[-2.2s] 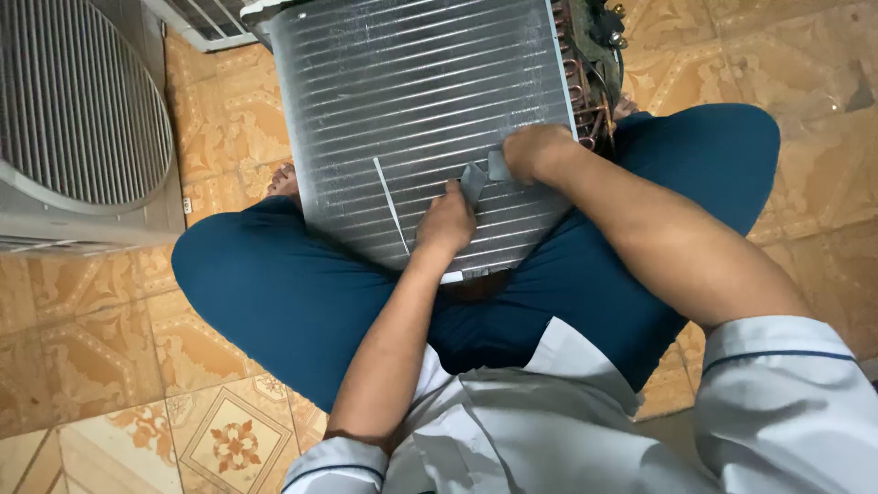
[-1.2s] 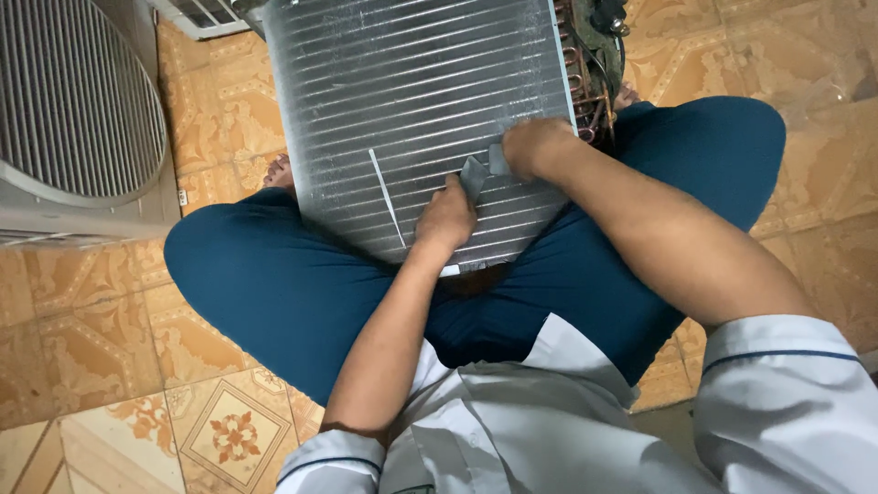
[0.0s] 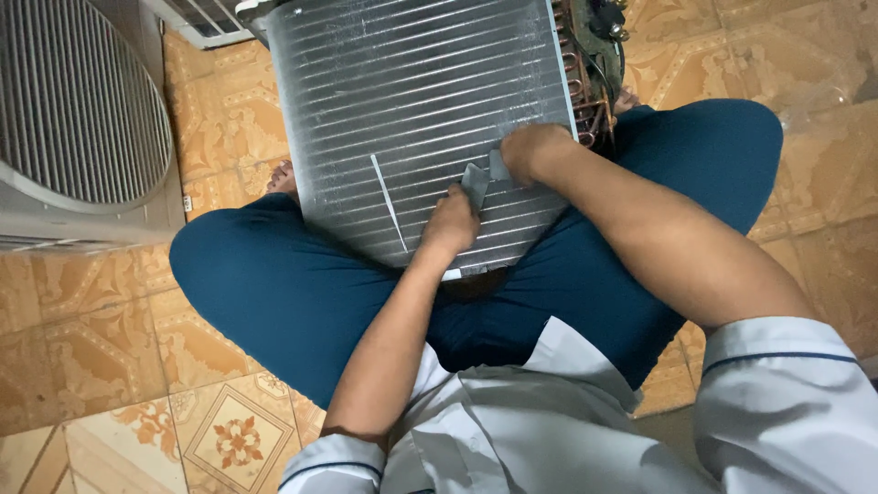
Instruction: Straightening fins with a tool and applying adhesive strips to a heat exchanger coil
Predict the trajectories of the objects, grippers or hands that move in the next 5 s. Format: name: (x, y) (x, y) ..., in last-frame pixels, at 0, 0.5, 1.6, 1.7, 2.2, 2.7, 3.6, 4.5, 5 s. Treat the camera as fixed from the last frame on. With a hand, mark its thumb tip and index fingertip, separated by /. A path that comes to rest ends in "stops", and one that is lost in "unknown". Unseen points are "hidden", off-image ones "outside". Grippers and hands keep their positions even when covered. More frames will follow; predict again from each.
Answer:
right hand: (527, 173)/(530, 168) (527, 167)/(529, 168) (524, 164)/(529, 164) (525, 161)/(530, 162) (528, 168)/(529, 167) (527, 160)/(532, 160) stops

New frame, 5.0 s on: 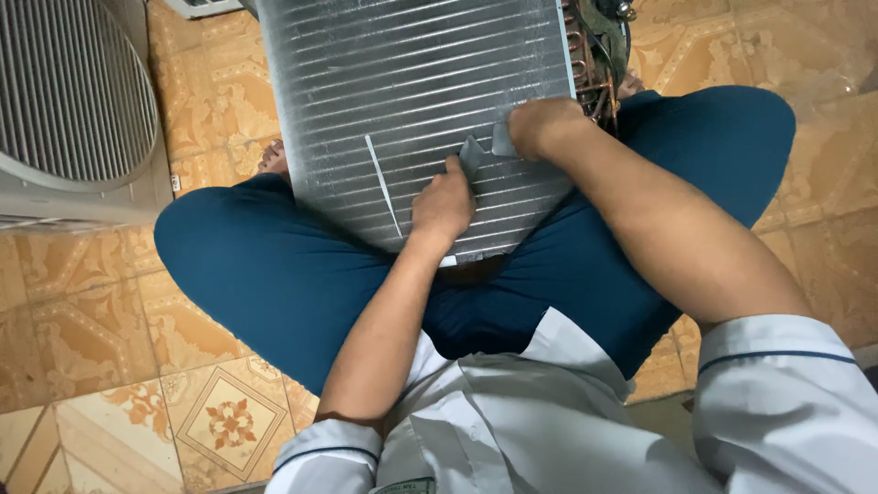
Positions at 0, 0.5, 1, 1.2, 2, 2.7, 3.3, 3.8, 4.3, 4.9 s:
right hand: (529, 139)/(534, 140) (524, 143)/(532, 145) (526, 147)/(535, 149) (523, 144)/(531, 148) (528, 150)/(530, 152) (526, 149)/(532, 153) (522, 158)/(531, 158) (525, 163)/(533, 159) (520, 157)/(539, 159) (529, 157)/(540, 162)

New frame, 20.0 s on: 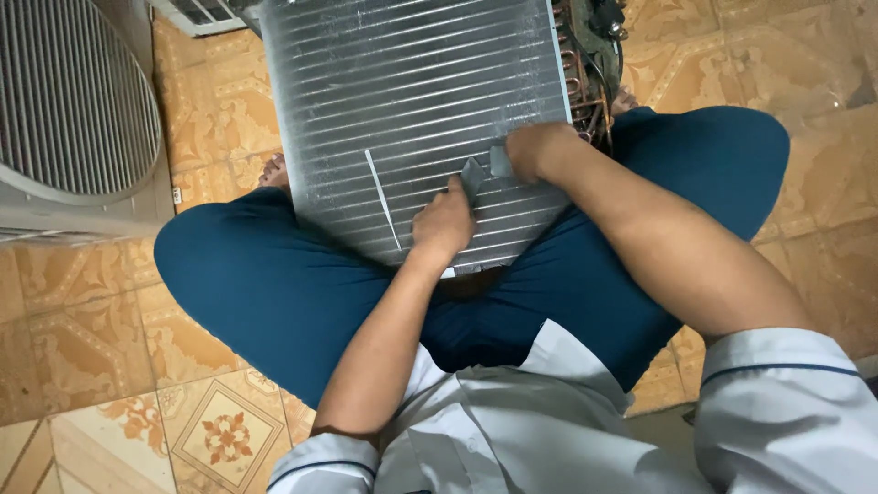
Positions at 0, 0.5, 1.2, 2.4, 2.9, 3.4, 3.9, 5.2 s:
flat gray metal blade: (472, 177) (474, 176) (475, 178) (471, 176) (479, 176) (478, 177) (477, 178) (487, 187)

